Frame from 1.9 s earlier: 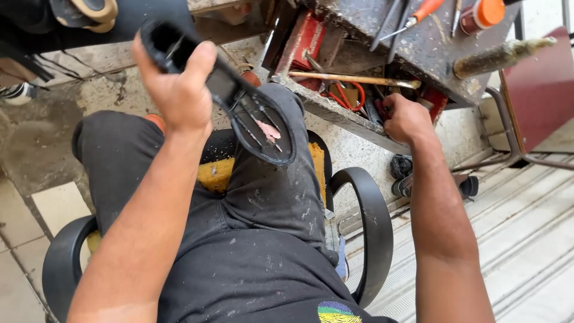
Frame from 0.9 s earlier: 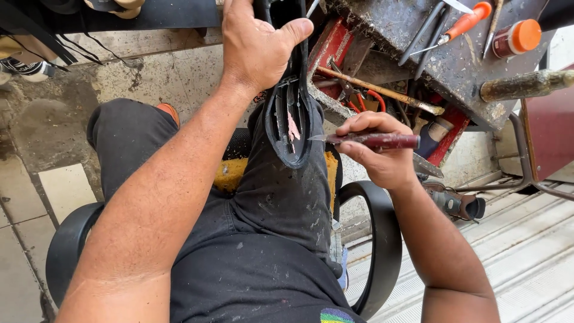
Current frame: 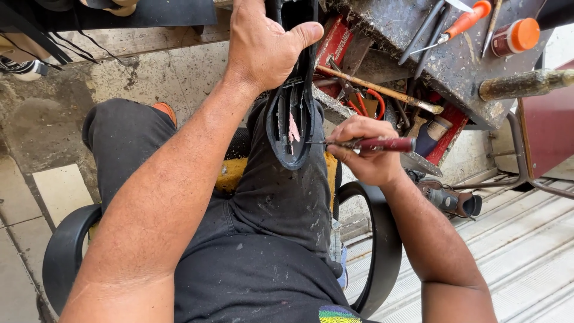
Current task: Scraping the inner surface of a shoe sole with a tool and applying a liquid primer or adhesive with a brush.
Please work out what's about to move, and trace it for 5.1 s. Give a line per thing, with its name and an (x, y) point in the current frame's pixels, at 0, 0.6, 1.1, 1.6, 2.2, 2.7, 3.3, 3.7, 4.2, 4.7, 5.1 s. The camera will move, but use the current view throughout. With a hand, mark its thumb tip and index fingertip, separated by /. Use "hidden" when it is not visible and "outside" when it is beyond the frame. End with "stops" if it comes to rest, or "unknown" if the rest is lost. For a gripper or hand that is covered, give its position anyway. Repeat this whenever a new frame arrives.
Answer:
black rubber shoe sole: (292, 79) (293, 79) (293, 78) (292, 72) (275, 192) (276, 246) stops
knife with maroon handle: (366, 144) (367, 148) (356, 168) (369, 106) (396, 206) (350, 251) (342, 250) (347, 248) (341, 253) (340, 260) (353, 223)
left hand: (318, 26)/outside (320, 26)/outside (315, 26)/outside (315, 24)/outside (273, 108)/(266, 107) (287, 184)/(279, 170) stops
right hand: (329, 146)/(340, 138) (328, 156)/(334, 152) (317, 173)/(326, 172) (323, 114)/(335, 106) (363, 217)/(359, 203) (302, 245)/(310, 246) (298, 257)/(305, 255) (301, 249)/(308, 245) (300, 265)/(308, 263) (299, 278)/(304, 274) (307, 217)/(314, 216)

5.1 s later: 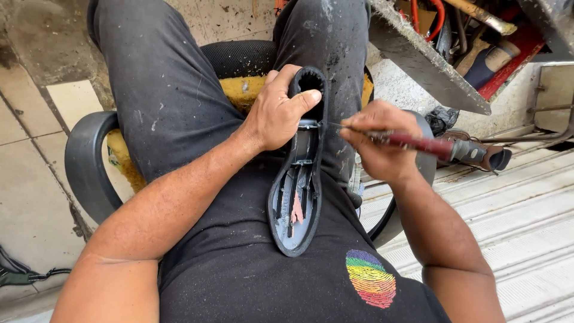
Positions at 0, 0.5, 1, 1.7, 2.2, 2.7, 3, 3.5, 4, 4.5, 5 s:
black rubber shoe sole: (303, 162) (302, 166) (311, 173) (311, 174) (311, 172) stops
knife with maroon handle: (395, 139) (401, 110) (425, 122) (426, 87) (420, 92) (422, 103) (427, 106) (426, 125) (418, 145) (423, 146) (398, 182)
left hand: (316, 94)/(311, 80) (318, 85)/(314, 80) (322, 85)/(335, 86) (321, 88)/(333, 88) (321, 86)/(332, 85) (324, 88)/(333, 87) (323, 89)/(333, 88) (324, 91)/(334, 89) (332, 90)/(337, 87) stops
right hand: (341, 131)/(350, 129) (344, 109)/(354, 105) (355, 142)/(363, 145) (360, 92)/(374, 84) (361, 109)/(375, 99) (360, 119)/(372, 112) (363, 113)/(373, 110) (358, 130)/(367, 124) (359, 141)/(366, 141) (360, 151)/(370, 147) (338, 180)/(346, 181)

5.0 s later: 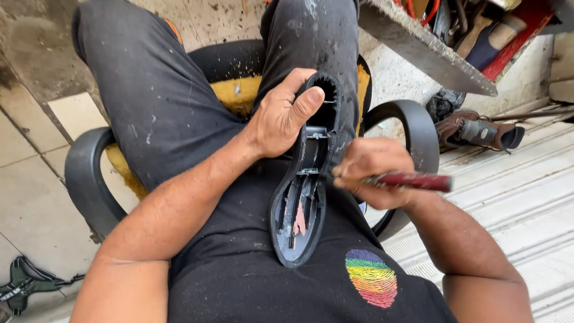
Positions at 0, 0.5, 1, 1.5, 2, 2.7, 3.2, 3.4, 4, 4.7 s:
black rubber shoe sole: (308, 172) (307, 171) (249, 8) (261, 87) (275, 93) (279, 90) (279, 93) (277, 91) (271, 88) (273, 86)
knife with maroon handle: (395, 180) (382, 218) (534, 141) (434, 67) (413, 60) (399, 85) (363, 120) (391, 93) (410, 61) (417, 39)
left hand: (318, 88)/(325, 83) (317, 94)/(323, 90) (216, 85)/outside (248, 149)/(203, 99) (254, 146)/(240, 118) (256, 144)/(243, 118) (259, 147)/(248, 123) (253, 145)/(245, 120) (253, 152)/(234, 101) (249, 146)/(236, 102)
right hand: (333, 182)/(340, 182) (329, 240)/(338, 236) (456, 125)/(469, 114) (359, 64)/(375, 56) (352, 54)/(362, 55) (340, 73)/(354, 74) (328, 87)/(337, 92) (333, 74)/(340, 75) (353, 32)/(362, 50) (350, 40)/(356, 72)

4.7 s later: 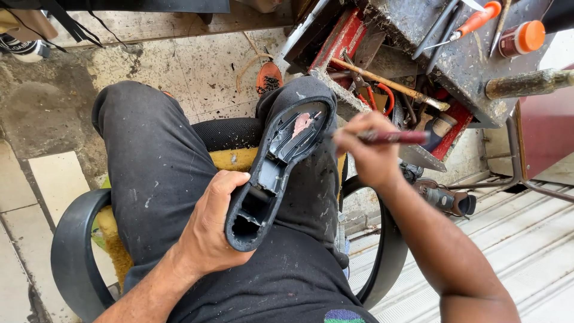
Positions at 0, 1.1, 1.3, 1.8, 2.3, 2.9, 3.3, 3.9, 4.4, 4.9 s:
black rubber shoe sole: (276, 166) (281, 170) (281, 170) (278, 169) (298, 180) (289, 172) (285, 171) stops
knife with maroon handle: (381, 137) (358, 176) (366, 169) (361, 179) (367, 134) (360, 173) (355, 168) (343, 204) (347, 181) (353, 183)
left hand: (252, 213)/(247, 178) (259, 216)/(252, 191) (258, 214)/(251, 191) (261, 217)/(248, 188) (272, 216)/(288, 216) (273, 223)/(266, 195) (274, 219)/(259, 194) (264, 218)/(255, 194) stops
right hand: (333, 134)/(339, 156) (318, 166)/(325, 172) (328, 156)/(337, 156) (324, 164)/(334, 162) (326, 142)/(332, 144) (319, 163)/(330, 165) (315, 166)/(327, 161) (296, 204)/(307, 199) (297, 182)/(307, 179) (299, 194)/(309, 187)

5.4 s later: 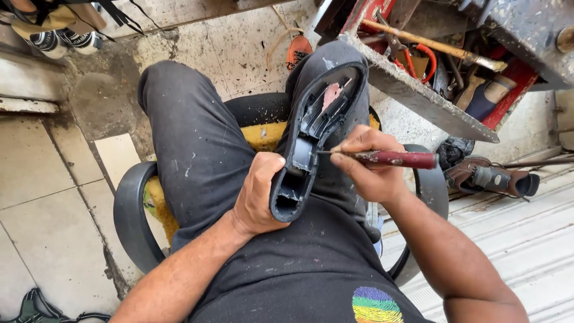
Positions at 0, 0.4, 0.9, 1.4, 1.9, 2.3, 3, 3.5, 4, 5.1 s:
black rubber shoe sole: (309, 139) (309, 137) (308, 140) (309, 141) (308, 140) (310, 142) (310, 140) (311, 140) (329, 147) (310, 137)
knife with maroon handle: (381, 158) (371, 204) (370, 189) (378, 168) (382, 160) (378, 169) (398, 128) (413, 112) (411, 107) (404, 144)
left hand: (295, 185)/(284, 160) (292, 183)/(283, 160) (290, 185)/(284, 162) (293, 189)/(283, 163) (294, 187)/(283, 163) (295, 187)/(285, 163) (294, 186)/(287, 163) (290, 185)/(286, 159) (312, 186)/(323, 187) (288, 187)/(285, 151)
right hand: (330, 157)/(341, 152) (328, 167)/(332, 171) (333, 171)/(333, 167) (334, 155)/(341, 152) (331, 162)/(342, 159) (325, 164)/(336, 159) (355, 121)/(368, 117) (361, 104)/(367, 108) (360, 110)/(371, 115) (358, 124)/(368, 131)

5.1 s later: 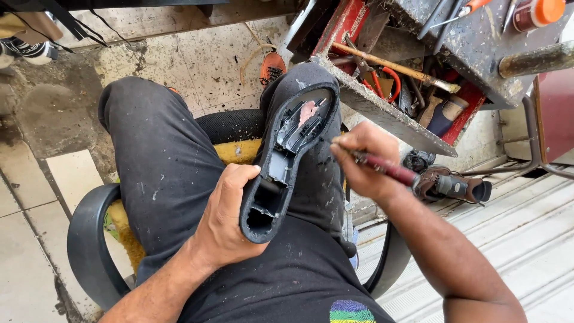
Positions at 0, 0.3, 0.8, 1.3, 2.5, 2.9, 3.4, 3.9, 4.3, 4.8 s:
black rubber shoe sole: (285, 157) (281, 153) (281, 158) (287, 162) (288, 158) (276, 216) (298, 191) (295, 199) stops
knife with maroon handle: (375, 162) (373, 157) (387, 130) (358, 203) (338, 284) (393, 234) (370, 162) (335, 138) (330, 142) (333, 134)
left hand: (264, 209)/(260, 172) (264, 206)/(255, 171) (267, 209)/(252, 174) (265, 204)/(261, 180) (270, 205)/(261, 179) (241, 205)/(271, 160) (287, 99)/(297, 114) (283, 107)/(283, 128) stops
right hand: (331, 143)/(341, 150) (328, 147)/(338, 145) (340, 122)/(349, 125) (301, 207)/(311, 202) (277, 291)/(290, 289) (352, 236)/(348, 222) (321, 154)/(336, 149) (288, 129)/(299, 125) (278, 144)/(292, 138) (279, 144)/(292, 136)

